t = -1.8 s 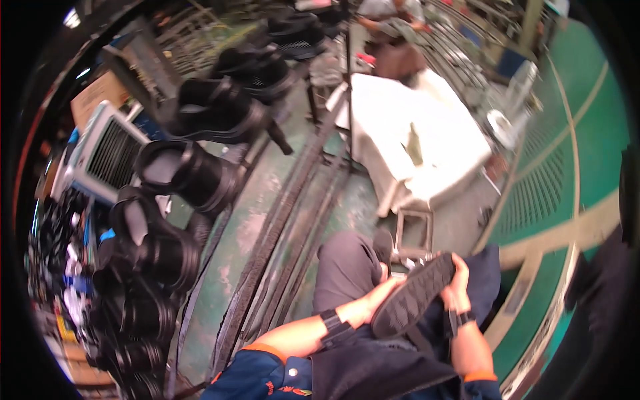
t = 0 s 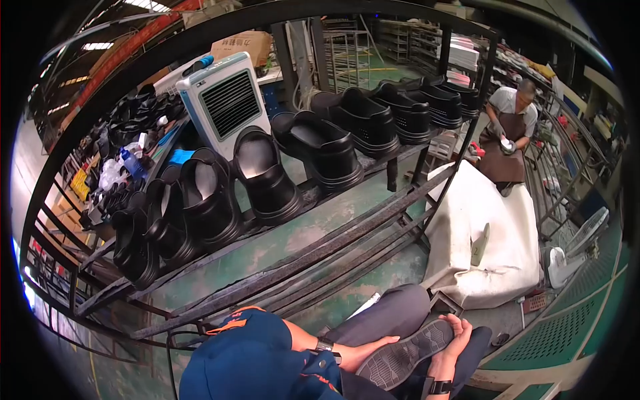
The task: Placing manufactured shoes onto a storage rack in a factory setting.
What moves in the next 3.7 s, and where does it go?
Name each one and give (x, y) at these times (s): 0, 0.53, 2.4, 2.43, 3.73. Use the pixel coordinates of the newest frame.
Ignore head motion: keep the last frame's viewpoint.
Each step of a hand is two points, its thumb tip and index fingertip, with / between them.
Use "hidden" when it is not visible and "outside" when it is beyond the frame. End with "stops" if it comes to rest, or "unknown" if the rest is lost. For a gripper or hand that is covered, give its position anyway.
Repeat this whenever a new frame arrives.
black slip-on shoe: (405, 354) (409, 350) (252, 235) (210, 234) (98, 269)
left hand: (399, 337)/(407, 359) (394, 340)/(412, 364) (242, 329)/(211, 292) (193, 319)/(161, 286) (97, 306)/(103, 291)
right hand: (467, 319)/(450, 316) (473, 319)/(459, 312) (502, 324)/(507, 299) (508, 325)/(511, 302) (452, 341)/(455, 324)

